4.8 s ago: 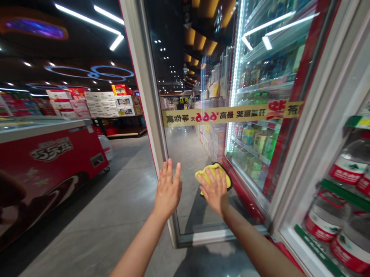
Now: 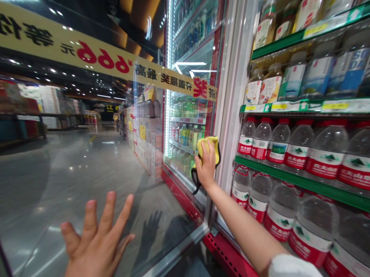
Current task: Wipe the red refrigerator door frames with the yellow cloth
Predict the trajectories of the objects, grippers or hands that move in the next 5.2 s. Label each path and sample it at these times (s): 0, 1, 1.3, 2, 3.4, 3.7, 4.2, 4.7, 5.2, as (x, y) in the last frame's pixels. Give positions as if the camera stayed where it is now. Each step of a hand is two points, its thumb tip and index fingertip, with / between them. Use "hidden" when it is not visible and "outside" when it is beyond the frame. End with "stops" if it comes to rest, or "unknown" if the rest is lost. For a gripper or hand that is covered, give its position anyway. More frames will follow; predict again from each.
yellow cloth with black trim: (208, 153) (178, 187) (188, 168) (156, 213) (97, 223) (78, 169) (98, 221) (123, 219) (163, 201)
red-framed glass refrigerator door with yellow banner: (145, 75) (140, 73) (141, 75) (151, 85) (148, 88) (146, 88) (142, 88) (145, 87) (147, 83)
left hand: (137, 231)/(128, 204) (134, 231)/(130, 204) (134, 234)/(131, 203) (117, 245)/(102, 210) outside outside outside/(10, 259) outside/(8, 258) (122, 240)/(116, 219)
right hand: (199, 159)/(203, 145) (175, 194)/(168, 181) (180, 172)/(185, 156) (148, 222)/(132, 218) (85, 242)/(42, 248) (60, 191)/(20, 177) (87, 248)/(50, 249) (115, 238)/(92, 230) (154, 217)/(144, 206)

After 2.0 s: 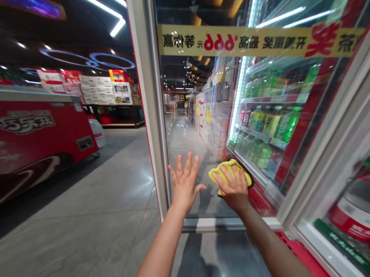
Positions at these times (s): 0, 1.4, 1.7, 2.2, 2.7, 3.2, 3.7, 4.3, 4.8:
yellow cloth with black trim: (231, 175) (193, 165) (188, 126) (193, 164) (205, 170) (236, 169) (274, 175) (278, 192) (277, 197)
red-framed glass refrigerator door with yellow banner: (247, 44) (243, 49) (241, 49) (237, 50) (240, 49) (243, 42) (239, 39) (252, 40) (260, 42)
left hand: (203, 184)/(197, 157) (167, 181)/(162, 166) (166, 181)/(162, 164) (164, 183)/(164, 166) (163, 183)/(163, 164) (206, 183)/(206, 166) (212, 187)/(211, 165) (215, 183)/(213, 162) (218, 181)/(214, 162)
right hand: (223, 179)/(214, 171) (187, 173)/(173, 166) (179, 138)/(167, 125) (187, 177)/(174, 169) (200, 180)/(190, 168) (227, 178)/(221, 166) (258, 173)/(266, 161) (274, 185)/(285, 174) (271, 194)/(280, 181)

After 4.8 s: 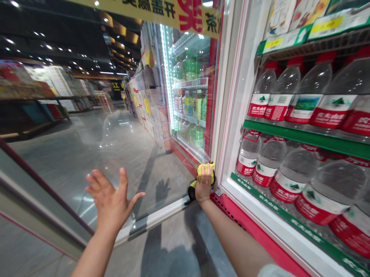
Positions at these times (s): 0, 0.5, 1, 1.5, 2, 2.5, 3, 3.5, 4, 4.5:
yellow cloth with black trim: (203, 176) (215, 161) (192, 169) (187, 169) (161, 183) (143, 197) (128, 217) (120, 219) (122, 211) (144, 208)
red-framed glass refrigerator door with yellow banner: (130, 9) (131, 15) (134, 19) (117, 25) (118, 26) (123, 52) (127, 61) (119, 68) (121, 64) (124, 59)
left hand: (143, 188)/(124, 170) (143, 187)/(123, 169) (143, 188)/(123, 169) (143, 192)/(126, 169) (110, 204)/(90, 180) (68, 228)/(66, 203) (73, 245)/(80, 221) (75, 247)/(80, 220) (73, 250)/(79, 222) (78, 244)/(78, 219)
right hand: (200, 175)/(203, 162) (210, 161)/(214, 149) (179, 175)/(184, 164) (177, 180)/(176, 168) (156, 196)/(142, 190) (136, 210)/(119, 209) (120, 229)/(109, 231) (110, 234)/(96, 235) (117, 228)/(99, 229) (140, 218)/(126, 220)

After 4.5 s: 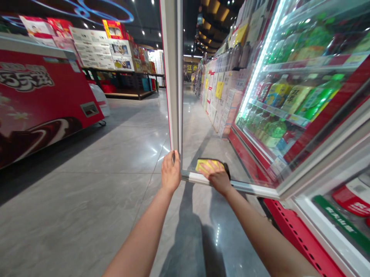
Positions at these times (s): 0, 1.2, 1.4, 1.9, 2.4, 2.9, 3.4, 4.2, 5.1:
yellow cloth with black trim: (212, 167) (253, 159) (249, 179) (276, 176) (283, 168) (247, 133) (211, 79) outside hidden
red-framed glass refrigerator door with yellow banner: (272, 15) outside outside outside outside outside outside outside hidden
left hand: (175, 165)/(179, 151) (191, 164)/(199, 149) (191, 163)/(199, 149) (213, 168)/(229, 158) (215, 172)/(230, 162) (194, 163)/(209, 149) (169, 147)/(165, 127) (168, 133)/(118, 58) unknown
right hand: (208, 173)/(199, 168) (247, 171)/(237, 166) (247, 181)/(236, 178) (265, 179)/(273, 165) (264, 157)/(269, 148) (234, 142)/(233, 126) (202, 102)/(186, 76) outside unknown

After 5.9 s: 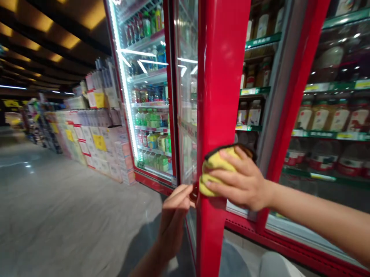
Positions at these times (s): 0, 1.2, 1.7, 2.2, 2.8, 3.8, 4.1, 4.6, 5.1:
yellow cloth with black trim: (225, 169) (277, 183) (267, 136) (243, 143) (227, 190) (201, 197) (206, 202) (192, 174) (189, 178)
red-framed glass refrigerator door with yellow banner: (194, 127) (217, 120) (213, 138) stops
left hand: (186, 199)/(195, 184) (257, 166)/(264, 155) (241, 164)/(245, 149) (229, 166)/(226, 149) (203, 183)/(200, 172) (186, 207)/(188, 197) (186, 205)/(187, 195) stops
right hand: (220, 194)/(205, 193) (281, 182)/(283, 170) (261, 141)/(255, 137) (239, 148)/(235, 143) (223, 195)/(217, 191) (199, 204)/(194, 200) (203, 207)/(196, 203) (191, 183)/(185, 179) (187, 183)/(182, 180)

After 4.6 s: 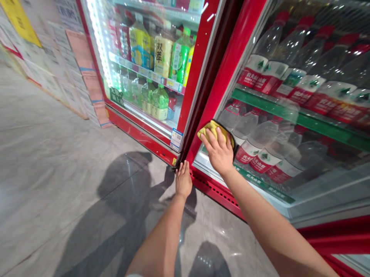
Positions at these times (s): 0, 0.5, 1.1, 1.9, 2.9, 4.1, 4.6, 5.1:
yellow cloth with black trim: (215, 135) (206, 140) (197, 166) (234, 190) (273, 212) hidden (276, 207) (279, 223)
left hand: (186, 176)/(188, 161) (187, 177)/(189, 163) (176, 183)/(180, 168) (184, 180)/(188, 164) (212, 193)/(231, 190) (236, 196)/(254, 199) (238, 194)/(252, 193) (247, 197)/(270, 200)
right hand: (208, 150)/(199, 139) (200, 148)/(190, 141) (192, 172)/(183, 167) (224, 194)/(213, 184) (263, 215)/(249, 206) unknown

